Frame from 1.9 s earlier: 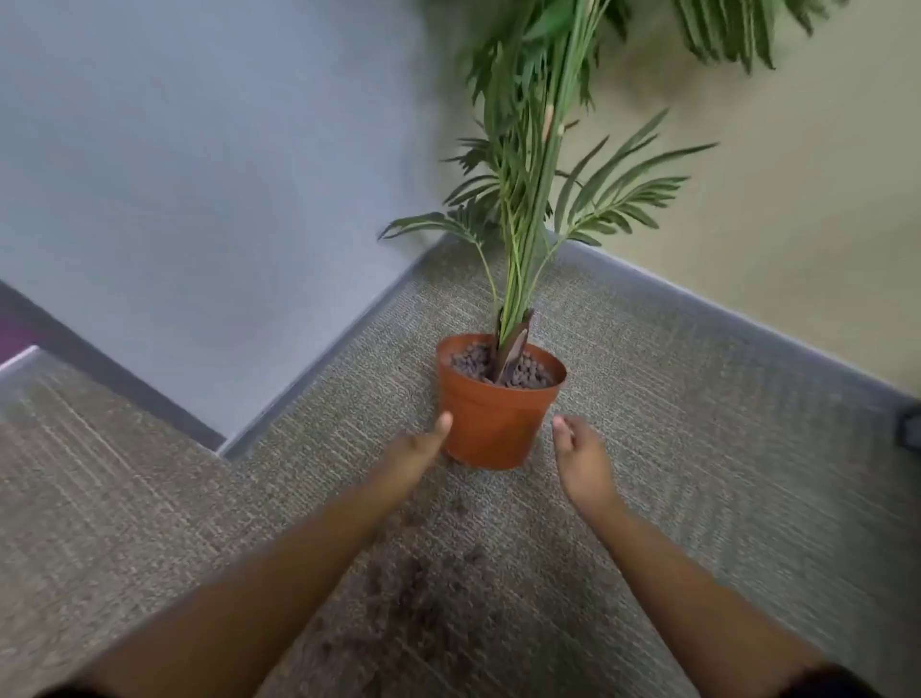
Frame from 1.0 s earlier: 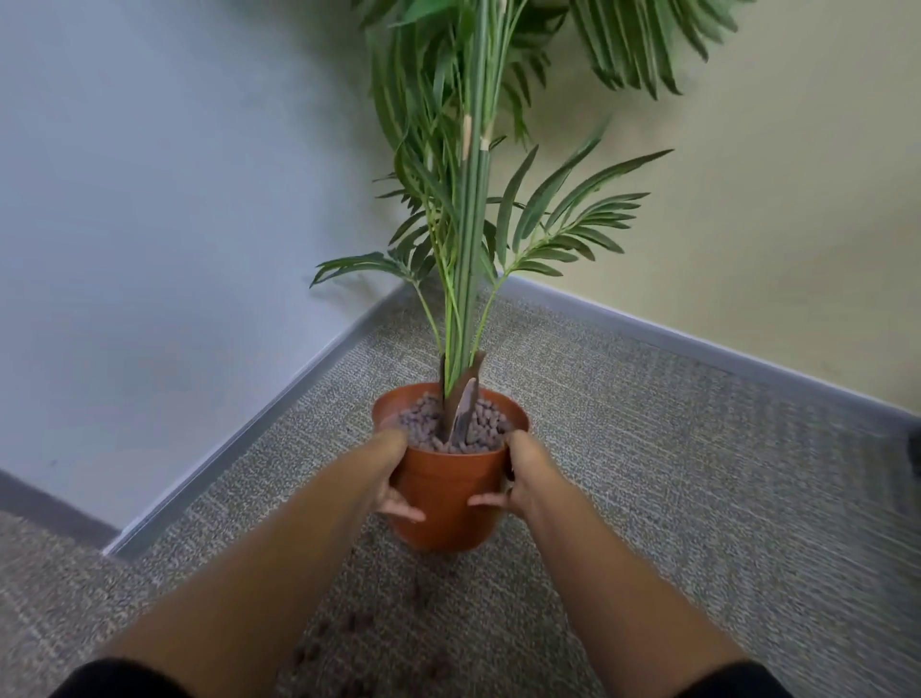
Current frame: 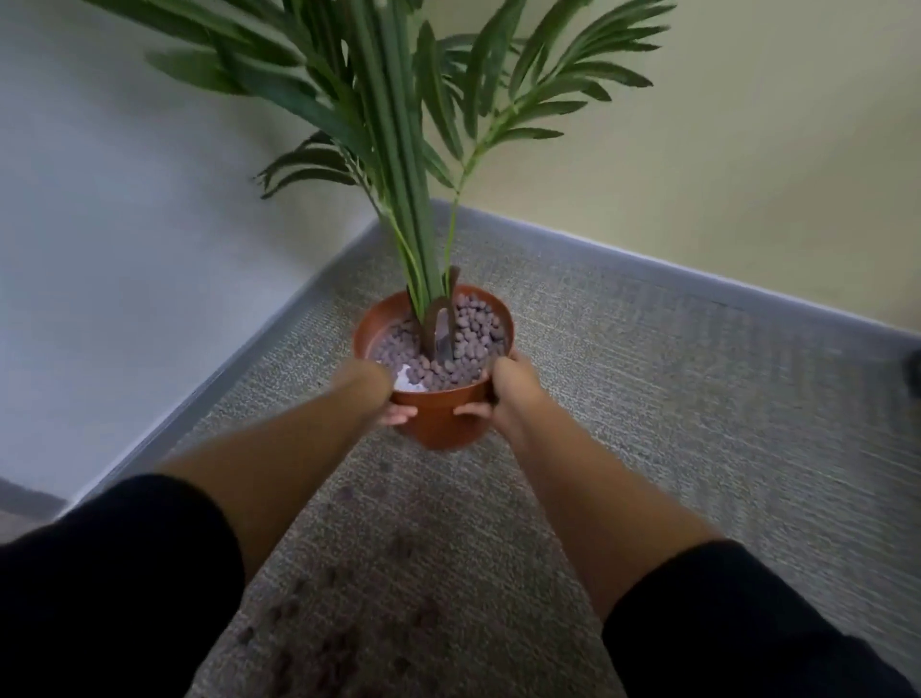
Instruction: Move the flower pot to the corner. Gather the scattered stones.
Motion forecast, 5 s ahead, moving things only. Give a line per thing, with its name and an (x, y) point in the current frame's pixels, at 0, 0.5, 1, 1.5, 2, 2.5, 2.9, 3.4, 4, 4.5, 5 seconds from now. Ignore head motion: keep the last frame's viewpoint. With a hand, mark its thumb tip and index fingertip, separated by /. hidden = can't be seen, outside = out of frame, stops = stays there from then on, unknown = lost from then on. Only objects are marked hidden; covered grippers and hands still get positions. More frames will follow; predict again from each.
terracotta flower pot with palm plant: (435, 367) (440, 352) (436, 342) stops
bunch of small brown stones: (338, 633) (338, 633) (338, 633) (338, 633) (338, 633) outside outside outside outside (242, 676) (257, 639)
left hand: (378, 373)/(384, 383) (378, 349)/(392, 361) (364, 330)/(382, 355) outside outside outside outside outside outside/(204, 633) (276, 670)/(268, 568) (262, 655)/(274, 571)
right hand: (483, 370)/(483, 344) (473, 398)/(491, 339) (465, 369)/(479, 335) (329, 651)/(334, 580) outside outside outside outside outside/(503, 657) (368, 657)/(427, 568) (350, 503)/(386, 446)

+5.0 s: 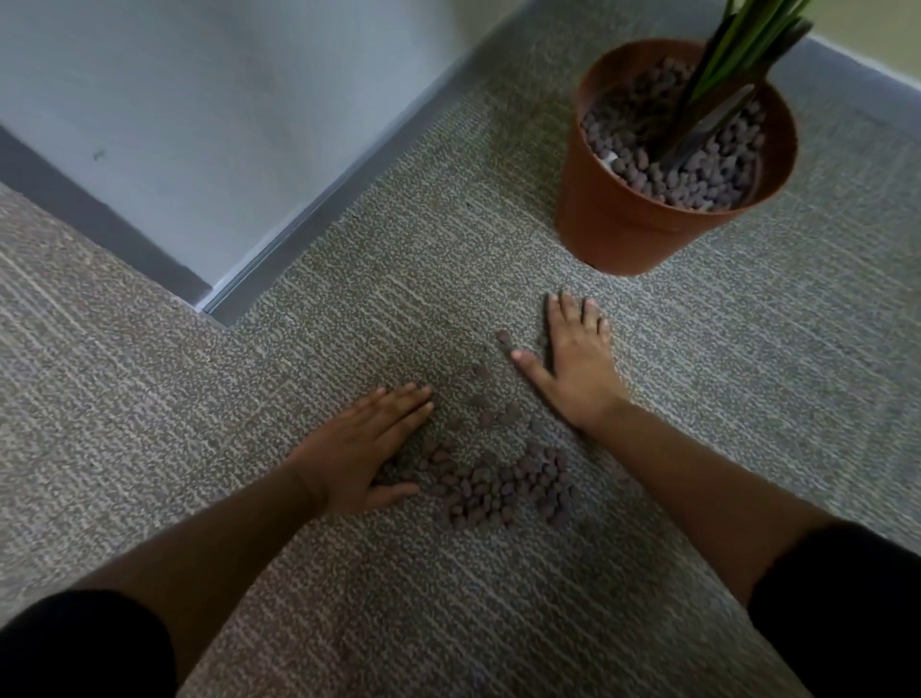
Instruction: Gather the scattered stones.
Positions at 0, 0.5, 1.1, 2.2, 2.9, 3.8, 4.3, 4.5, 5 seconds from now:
bunch of small brown stones: (489, 475) (474, 483) (490, 472) (500, 466) (478, 447) (481, 453) (489, 456) stops
left hand: (422, 478)/(421, 401) (423, 476)/(415, 399) (439, 470)/(400, 373) (424, 444)/(410, 376) (400, 472)/(384, 419) (430, 443)/(430, 416) (423, 445)/(428, 404) (413, 439)/(424, 399) (432, 428)/(432, 425)
right hand: (512, 349)/(551, 293) (481, 416)/(460, 385) (525, 532)/(560, 462) (455, 620)/(442, 604) (501, 508)/(475, 510) (522, 486)/(547, 477) (552, 456)/(553, 457) (547, 461)/(545, 459) (598, 399)/(575, 430)

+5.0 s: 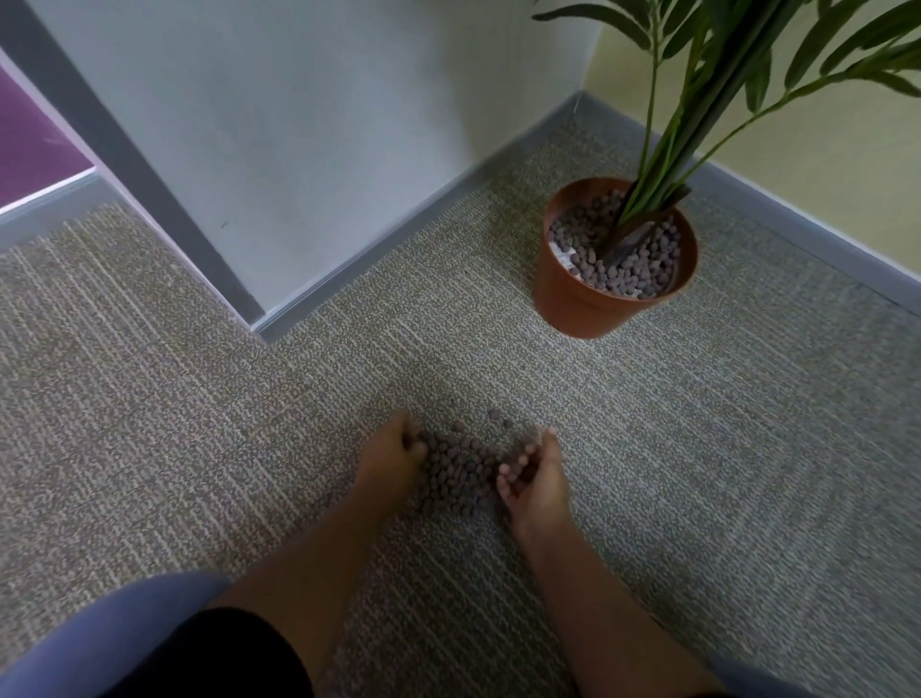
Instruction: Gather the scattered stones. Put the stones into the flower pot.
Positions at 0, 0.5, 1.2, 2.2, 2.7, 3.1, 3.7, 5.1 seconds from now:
bunch of small brown stones: (460, 472) (464, 476) (605, 278) (454, 469) stops
left hand: (417, 439)/(416, 436) (468, 362)/(488, 355) (582, 186)/(613, 228) (403, 455)/(399, 420) (412, 457)/(413, 427) (426, 459)/(423, 440) (426, 458)/(435, 455) (437, 429)/(467, 403)
right hand: (545, 428)/(524, 448) (586, 378)/(561, 372) (660, 238)/(614, 239) (495, 431)/(477, 407) (508, 444)/(502, 438) (520, 456)/(505, 448) (522, 439)/(515, 427) (510, 461)/(489, 416)

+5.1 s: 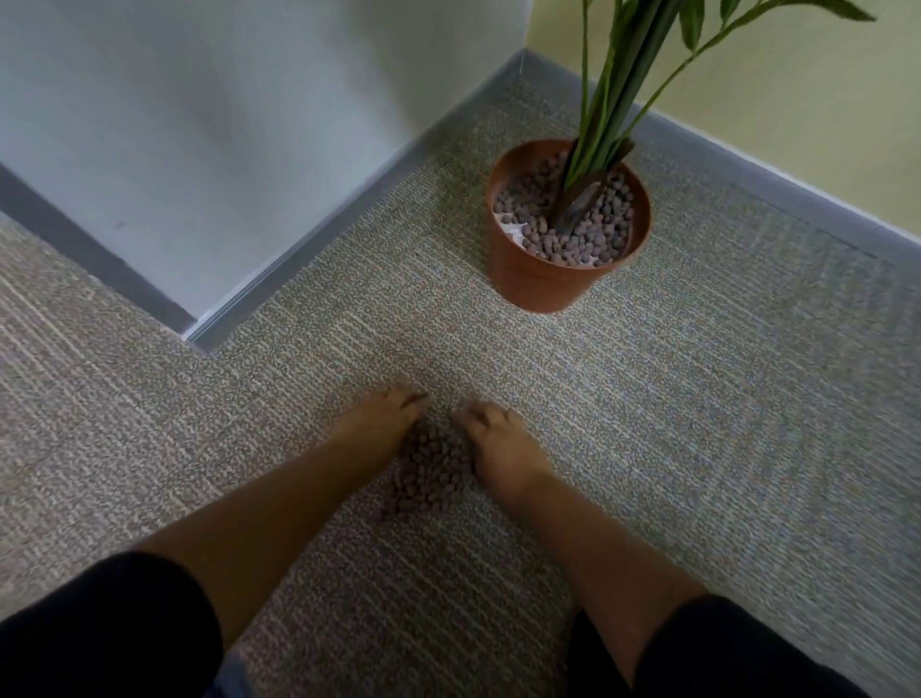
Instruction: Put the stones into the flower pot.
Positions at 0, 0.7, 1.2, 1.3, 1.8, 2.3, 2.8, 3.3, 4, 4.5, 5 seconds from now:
bunch of small brown stones: (429, 466) (431, 472) (500, 326) (521, 296) (543, 269) (525, 276) (430, 475) (426, 479) (427, 469) (471, 402) (559, 244)
left hand: (397, 424)/(428, 393) (395, 432)/(403, 434) (464, 296)/(472, 304) (477, 249)/(499, 259) (520, 219)/(541, 238) (501, 236)/(532, 246) (472, 286)/(478, 283) (396, 534)/(374, 486) (400, 498)/(396, 485) (442, 382)/(445, 382) (511, 170)/(546, 208)
right hand: (477, 449)/(452, 404) (479, 437)/(476, 442) (561, 307)/(528, 307) (596, 270)/(541, 269) (629, 239)/(562, 249) (631, 247)/(574, 239) (533, 357)/(526, 384) (453, 524)/(470, 464) (473, 474)/(472, 477) (508, 355)/(501, 353) (652, 217)/(572, 232)

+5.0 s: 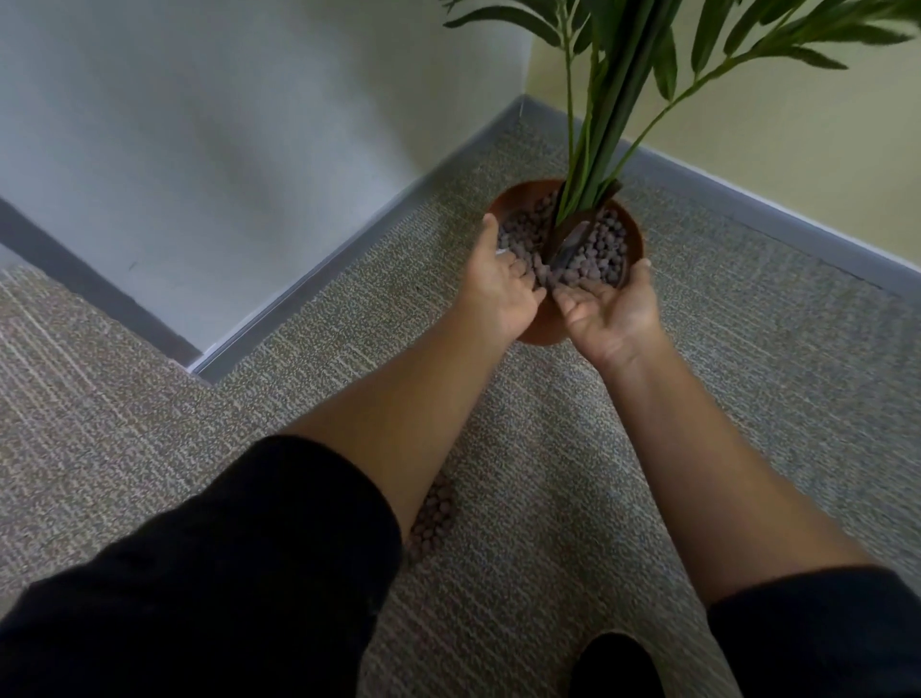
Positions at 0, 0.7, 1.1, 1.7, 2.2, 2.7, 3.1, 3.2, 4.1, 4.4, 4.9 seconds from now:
bunch of small brown stones: (547, 281) (420, 504) (415, 510) (429, 506) (469, 455) (543, 290) (433, 520) (433, 520) (437, 512) (432, 511) (427, 513)
left hand: (499, 211)/(538, 245) (369, 494)/(366, 472) (391, 518)/(395, 480) (383, 503)/(390, 492) (422, 456)/(440, 460) (486, 227)/(525, 266) (494, 243)/(512, 270) (482, 301)/(484, 309) (436, 484)/(437, 446) (421, 488)/(432, 427) (396, 494)/(421, 445)
right hand: (641, 253)/(564, 267) (443, 478)/(417, 438) (432, 484)/(417, 464) (476, 477)/(475, 472) (505, 419)/(495, 417) (618, 257)/(558, 261) (595, 273)/(556, 284) (552, 332)/(535, 349) (496, 529)/(501, 474) (498, 514)/(503, 487) (469, 526)/(476, 501)

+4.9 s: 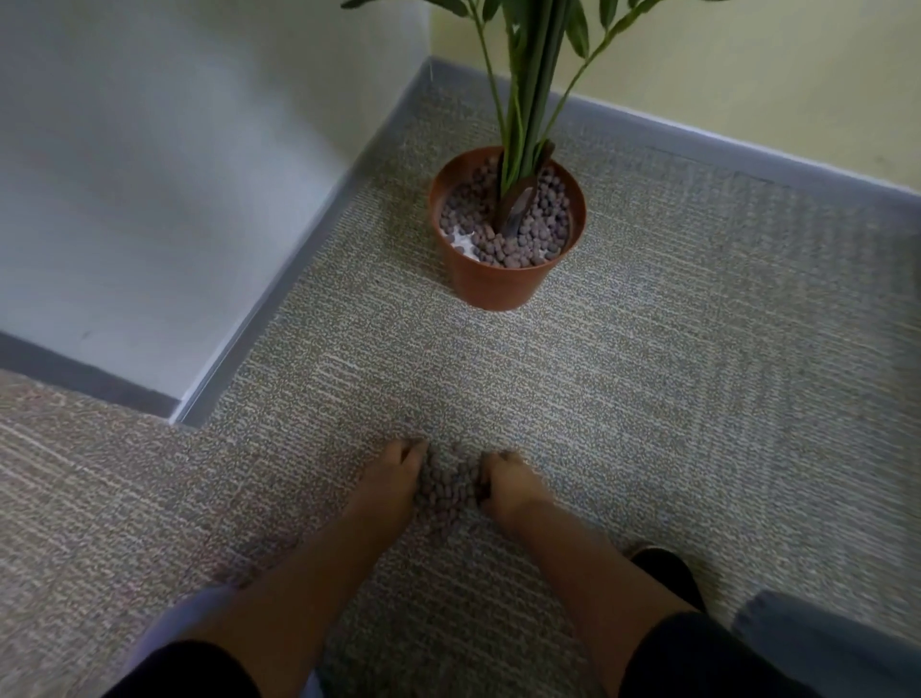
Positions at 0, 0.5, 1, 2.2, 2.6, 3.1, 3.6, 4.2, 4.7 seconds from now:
bunch of small brown stones: (448, 492) (448, 484) (451, 458) (448, 493) (451, 489) (448, 468) (450, 460) (449, 467) (485, 390)
left hand: (412, 483)/(422, 431) (421, 467)/(426, 452) (436, 431)/(442, 431) (415, 555)/(406, 556) (435, 538)/(437, 539) (415, 509)/(390, 459) (428, 474)/(426, 443) (416, 476)/(423, 476) (441, 388)/(454, 383)
right hand: (486, 492)/(486, 468) (475, 501)/(474, 472) (473, 416)/(468, 410) (463, 538)/(493, 531) (471, 536)/(459, 536) (500, 467)/(511, 444) (471, 479)/(465, 427) (503, 460)/(506, 449) (525, 360)/(518, 366)

